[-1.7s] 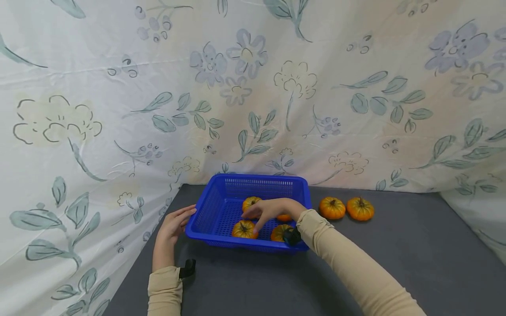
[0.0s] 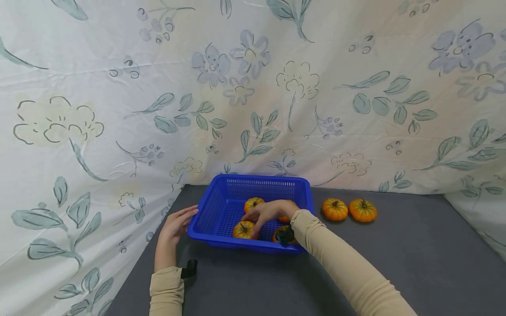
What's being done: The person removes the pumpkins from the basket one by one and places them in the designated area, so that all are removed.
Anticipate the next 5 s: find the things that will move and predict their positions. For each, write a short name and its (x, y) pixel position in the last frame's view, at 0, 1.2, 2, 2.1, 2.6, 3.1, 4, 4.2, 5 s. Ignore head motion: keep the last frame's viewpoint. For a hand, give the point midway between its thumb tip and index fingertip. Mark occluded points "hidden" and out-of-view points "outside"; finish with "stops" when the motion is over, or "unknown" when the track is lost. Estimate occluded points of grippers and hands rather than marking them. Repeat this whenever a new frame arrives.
small orange pumpkin: (245, 232) (247, 232) (247, 230) (248, 229) (251, 221) (256, 214) (276, 198) (283, 195) (312, 191)
right hand: (247, 228) (247, 229) (247, 225) (248, 223) (253, 214) (258, 208) (281, 194) (288, 191) (319, 186)

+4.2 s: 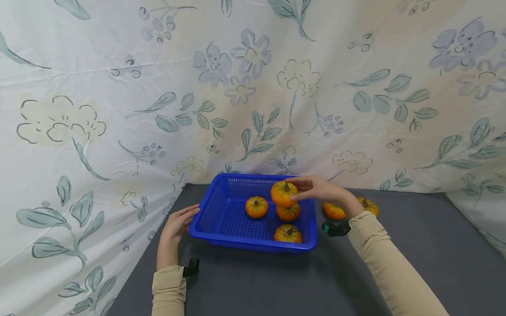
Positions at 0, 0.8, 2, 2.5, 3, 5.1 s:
small orange pumpkin: (285, 194) (313, 189) (352, 186) (370, 187) (386, 199) (389, 208)
right hand: (290, 190) (320, 185) (360, 184) (383, 185) (397, 196) unknown

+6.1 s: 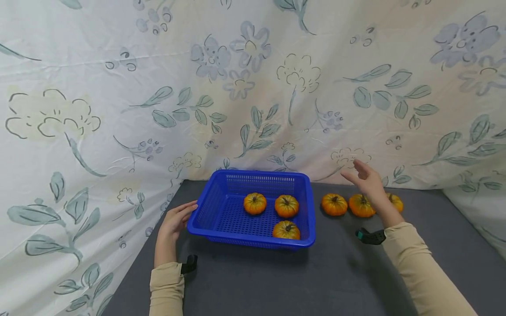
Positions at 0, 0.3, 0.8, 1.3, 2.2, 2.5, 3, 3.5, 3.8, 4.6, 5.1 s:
small orange pumpkin: (286, 232) (286, 232) (286, 232) (286, 232) (286, 232) (279, 231) (277, 231) (273, 231) (272, 231) (268, 231) (267, 230)
right hand: (352, 165) (336, 163) (306, 171) (281, 197) (280, 225) (282, 227) (279, 229) (278, 227) (276, 228) (273, 228) (271, 229)

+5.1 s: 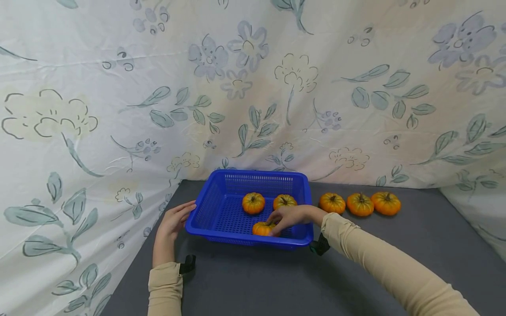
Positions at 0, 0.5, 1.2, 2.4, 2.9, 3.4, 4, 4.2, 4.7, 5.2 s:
small orange pumpkin: (265, 230) (263, 229) (268, 220) (303, 197) (324, 197) (330, 213) (333, 221) (333, 221) (333, 220) (337, 219)
right hand: (269, 229) (270, 226) (275, 215) (313, 194) (334, 196) (341, 211) (343, 218) (343, 218) (343, 216) (343, 203)

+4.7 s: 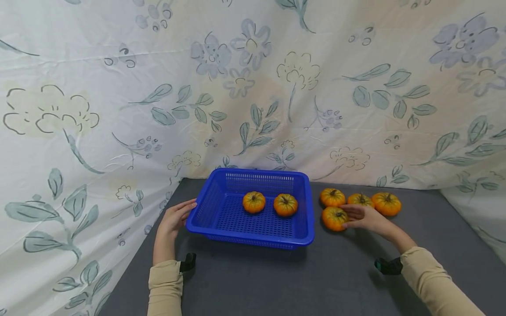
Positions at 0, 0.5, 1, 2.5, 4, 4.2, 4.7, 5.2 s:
right hand: (344, 215) (343, 203) (327, 183) (283, 182) (280, 207) stops

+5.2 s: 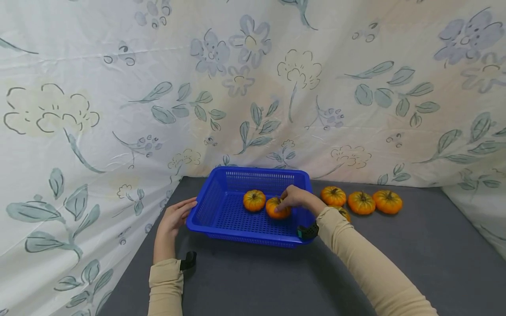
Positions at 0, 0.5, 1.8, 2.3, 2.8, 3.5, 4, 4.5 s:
small orange pumpkin: (277, 208) (279, 200) (313, 186) (335, 192) (353, 203) (363, 214) (364, 219) (364, 219)
right hand: (280, 205) (282, 196) (317, 182) (341, 187) (359, 198) (368, 211) stops

